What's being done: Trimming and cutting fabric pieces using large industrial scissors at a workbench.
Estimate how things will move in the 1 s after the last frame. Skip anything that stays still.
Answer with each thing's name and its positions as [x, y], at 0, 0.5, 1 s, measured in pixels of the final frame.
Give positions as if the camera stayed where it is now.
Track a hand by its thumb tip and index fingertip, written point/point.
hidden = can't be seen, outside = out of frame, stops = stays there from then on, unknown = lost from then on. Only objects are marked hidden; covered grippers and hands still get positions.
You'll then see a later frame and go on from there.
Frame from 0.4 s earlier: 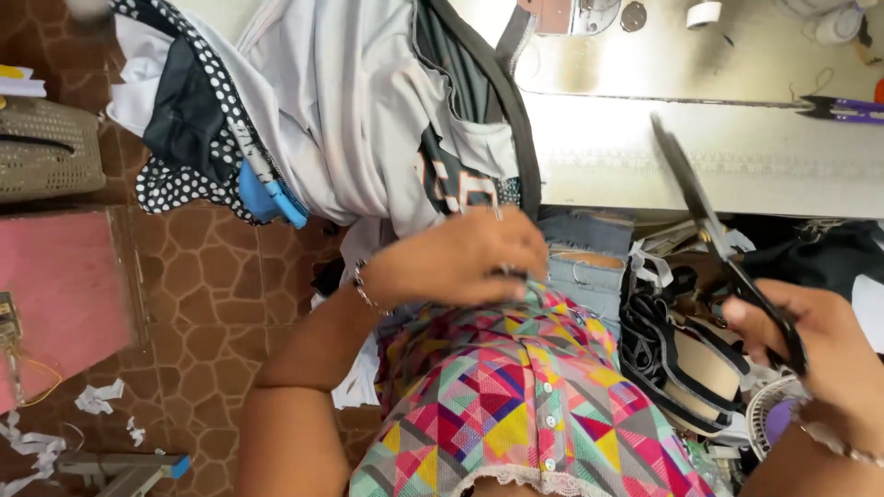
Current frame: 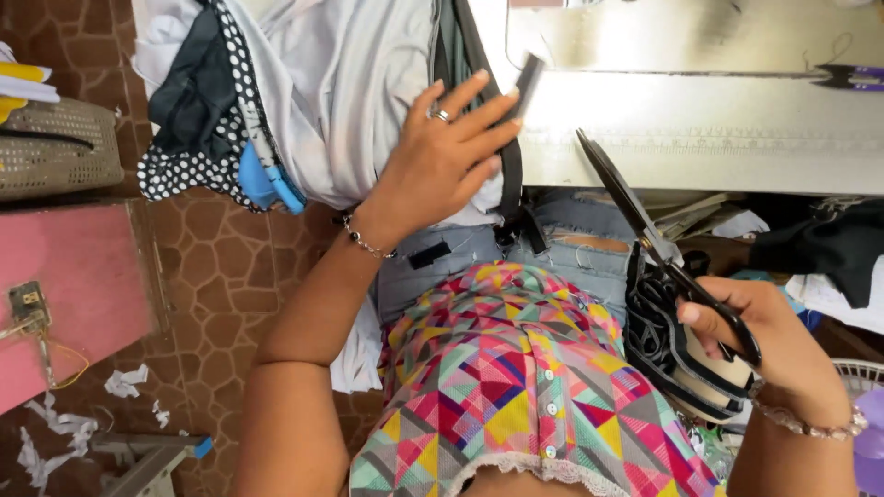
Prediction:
large black-handled scissors: [663, 254] [609, 253] [570, 212]
light gray garment with black trim: [380, 94] [396, 86] [387, 100]
left hand: [503, 151]/[522, 116] [487, 115]/[492, 109] [518, 131]/[519, 123]
right hand: [674, 297]/[710, 341] [630, 305]/[641, 343] [579, 269]/[596, 301]

